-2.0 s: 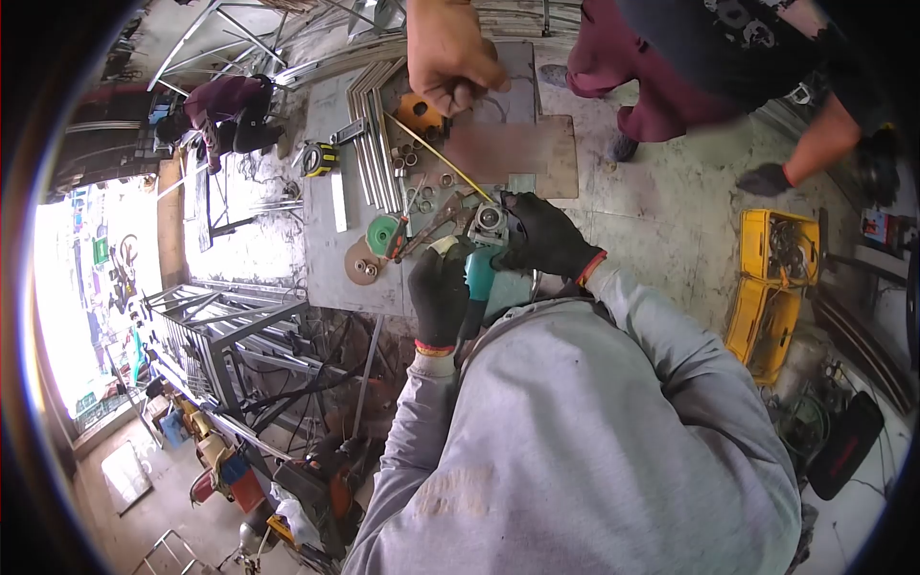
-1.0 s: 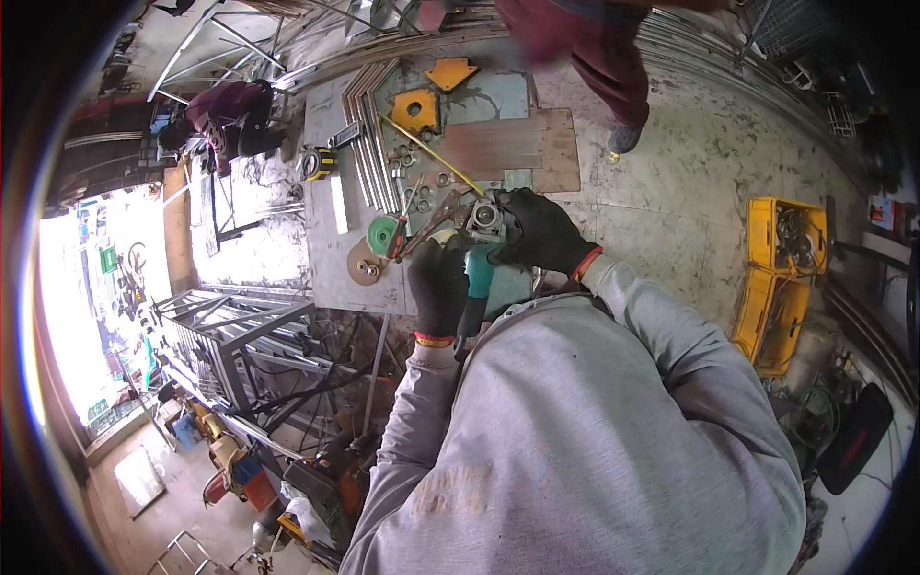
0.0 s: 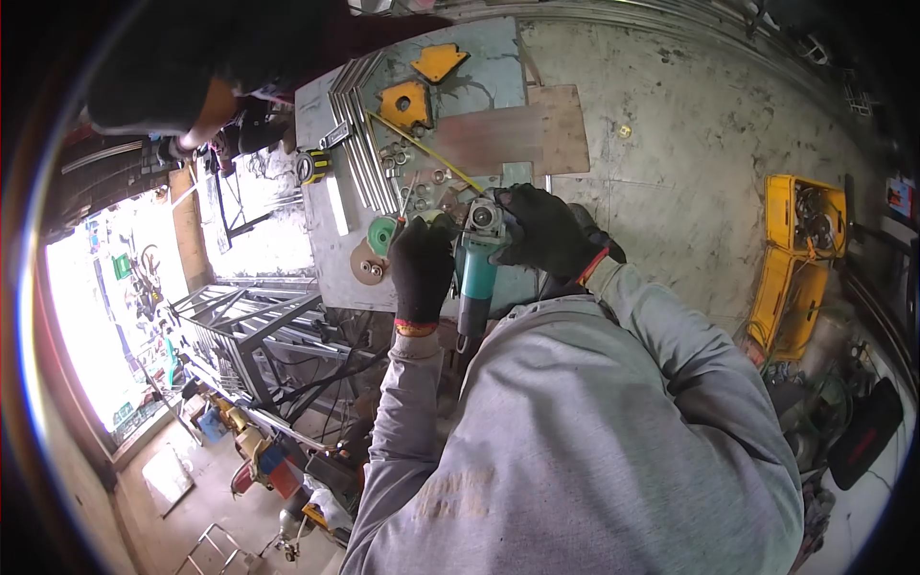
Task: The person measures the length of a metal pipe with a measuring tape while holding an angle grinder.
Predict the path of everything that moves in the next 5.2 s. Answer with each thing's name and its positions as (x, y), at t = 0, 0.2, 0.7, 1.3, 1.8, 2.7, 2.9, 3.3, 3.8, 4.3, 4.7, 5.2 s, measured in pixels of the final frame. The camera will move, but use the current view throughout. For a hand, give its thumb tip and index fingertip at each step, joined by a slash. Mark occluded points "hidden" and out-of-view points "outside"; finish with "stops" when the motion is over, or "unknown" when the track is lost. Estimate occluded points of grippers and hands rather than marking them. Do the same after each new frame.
left hand: (441, 237)/(450, 226) (461, 240)/(472, 229) (453, 250)/(464, 229) (450, 248)/(457, 231) (455, 247)/(464, 229) (464, 249)/(473, 234) (458, 258)/(464, 239) (473, 247)/(475, 229) (469, 252)/(477, 233) (463, 252)/(474, 235) (466, 252)/(473, 232) (451, 254)/(456, 236)
right hand: (499, 261)/(498, 199) (499, 260)/(497, 198) (494, 258)/(496, 204) (490, 248)/(494, 212) (502, 258)/(502, 205) (502, 258)/(499, 201) (502, 259)/(501, 200) (502, 258)/(501, 199) (502, 258)/(499, 199) (503, 258)/(499, 199) (507, 255)/(502, 198) (505, 255)/(509, 218)

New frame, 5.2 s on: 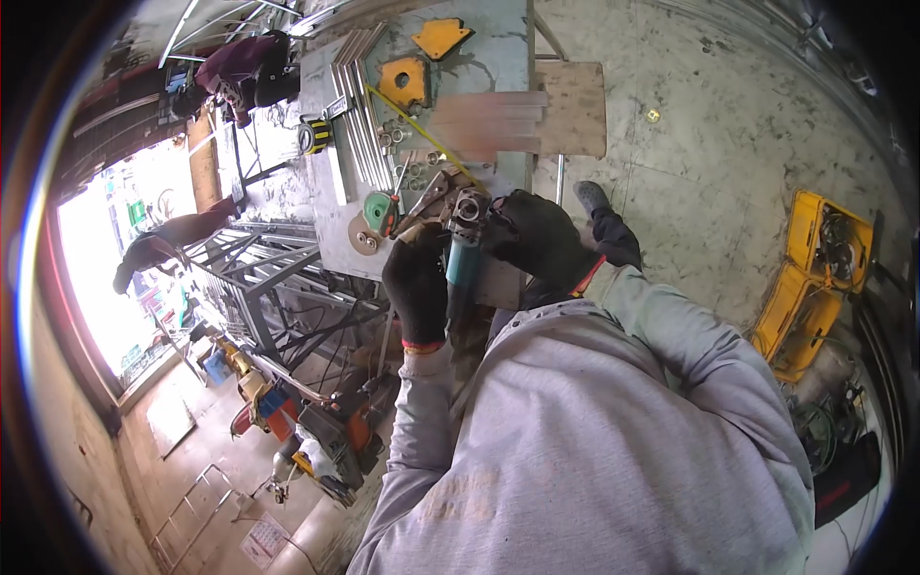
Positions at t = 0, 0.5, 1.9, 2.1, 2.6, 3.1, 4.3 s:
left hand: (432, 244)/(438, 227) (446, 247)/(450, 241) (433, 196)/(437, 198) (443, 212)/(441, 208) (439, 214)/(444, 208) (437, 220)/(439, 219) (427, 198)/(439, 207)
right hand: (487, 250)/(496, 212) (473, 249)/(500, 236) (481, 252)/(486, 193) (479, 255)/(485, 191) (479, 257)/(483, 188) stops

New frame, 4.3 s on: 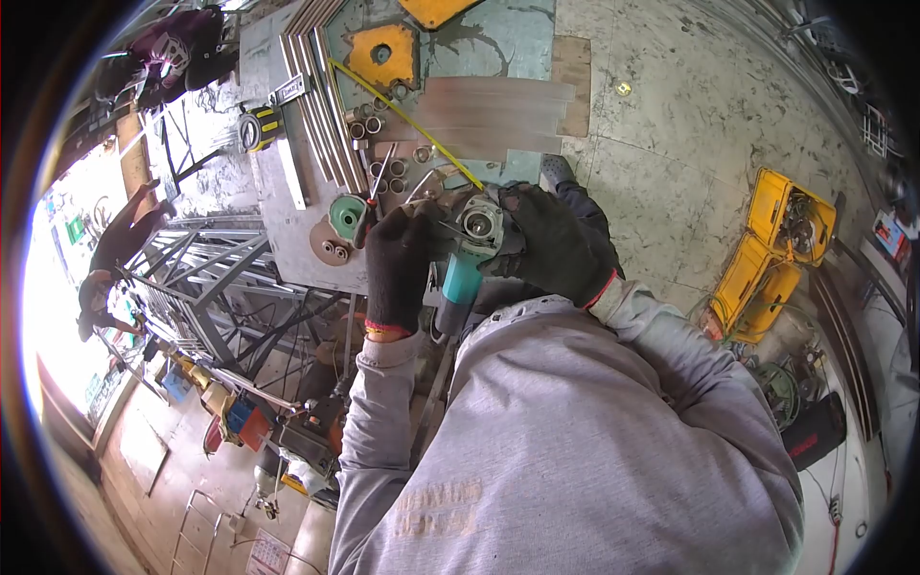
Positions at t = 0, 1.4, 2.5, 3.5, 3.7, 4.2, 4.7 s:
teal angle grinder: (463, 275) (464, 276) (464, 277) (473, 289) (469, 295) (459, 301) (457, 301)
left hand: (425, 210)/(438, 220) (434, 218)/(445, 225) (429, 211)/(443, 218) (446, 262)/(447, 260) (444, 266)/(448, 252) (433, 280)/(440, 261) (402, 280)/(413, 270)
right hand: (484, 273)/(493, 192) (485, 268)/(496, 198) (486, 274)/(497, 195) (502, 262)/(508, 239) (503, 262)/(505, 237) (488, 270)/(499, 249) (493, 253)/(497, 243)

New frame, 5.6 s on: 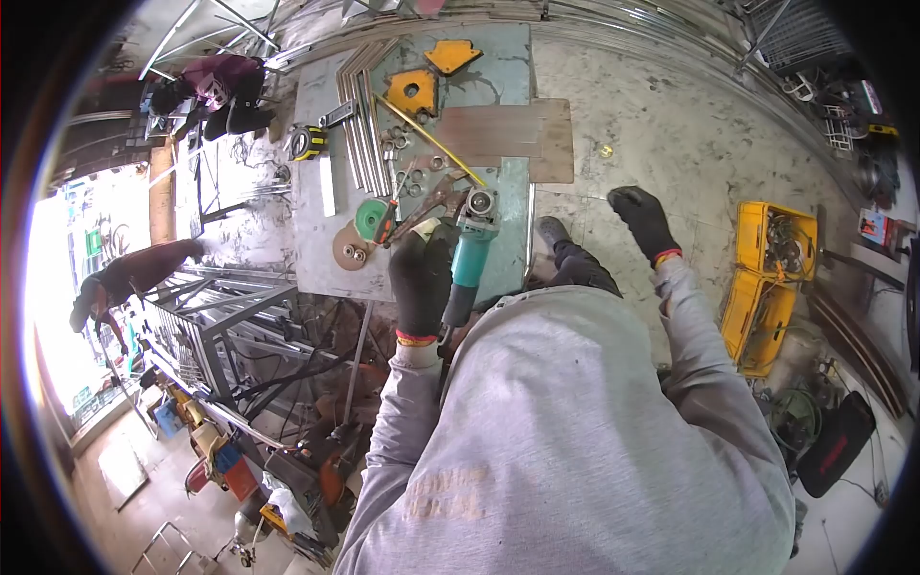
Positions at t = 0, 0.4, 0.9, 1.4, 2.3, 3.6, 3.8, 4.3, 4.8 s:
left hand: (438, 239)/(442, 230) (452, 240)/(451, 229) (458, 237)/(457, 231) (445, 239)/(450, 230) (445, 240)/(452, 229) (437, 191)/(446, 194) (443, 196)/(450, 199) (450, 209)/(447, 209) (453, 208)/(449, 208)
right hand: (610, 198)/(608, 195) (582, 209)/(587, 182) (581, 216)/(585, 195) (577, 215)/(583, 195) (576, 206)/(581, 196) (485, 250)/(494, 182) stops

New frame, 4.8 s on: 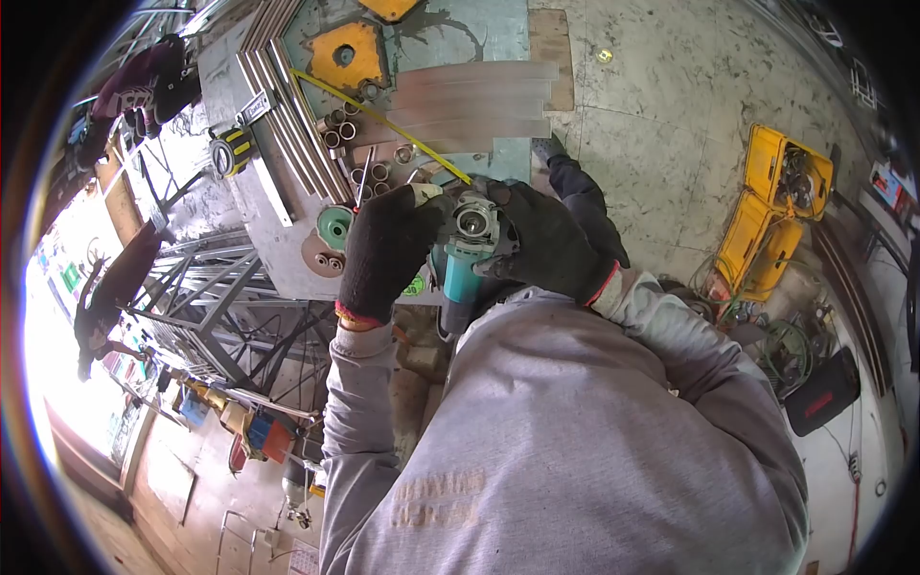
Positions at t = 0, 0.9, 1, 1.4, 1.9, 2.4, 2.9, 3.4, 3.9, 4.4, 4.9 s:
thin metal tool: hidden (437, 222) (441, 225) (446, 239) (443, 231) (440, 223) (437, 215) hidden hidden hidden (422, 255)
left hand: (436, 227)/(431, 227) (416, 209)/(427, 207) (419, 212)/(430, 209) (426, 220)/(437, 212) (425, 222)/(432, 212) (427, 209)/(428, 212) (412, 200)/(427, 200) (435, 214)/(443, 206) (427, 213)/(437, 216) (422, 219)/(435, 207) (397, 244)/(402, 229)

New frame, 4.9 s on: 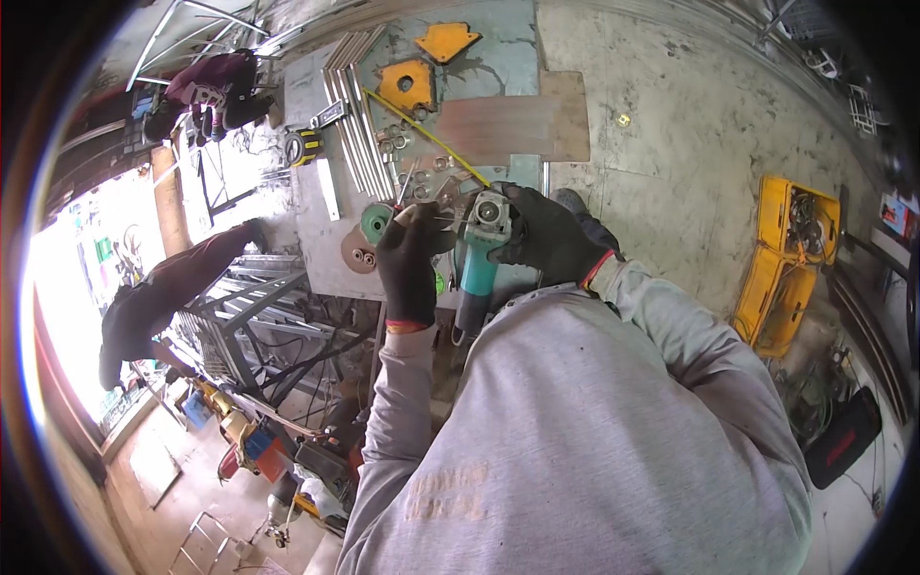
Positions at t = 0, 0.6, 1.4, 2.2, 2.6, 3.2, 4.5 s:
teal angle grinder: (479, 267) (486, 253) (483, 255) (483, 256) (495, 254) (508, 221) (480, 261)
left hand: (427, 216)/(433, 207) (459, 252)/(454, 242) (388, 266)/(394, 275) (470, 329)/(470, 332) (485, 328)/(490, 328) (487, 309)/(441, 290) (448, 316)/(457, 309)
right hand: (496, 262)/(498, 189) (494, 264)/(496, 189) (564, 198)/(560, 170) (477, 210)/(510, 215) (493, 210)/(513, 218) (585, 164)/(550, 135) (515, 235)/(519, 236)

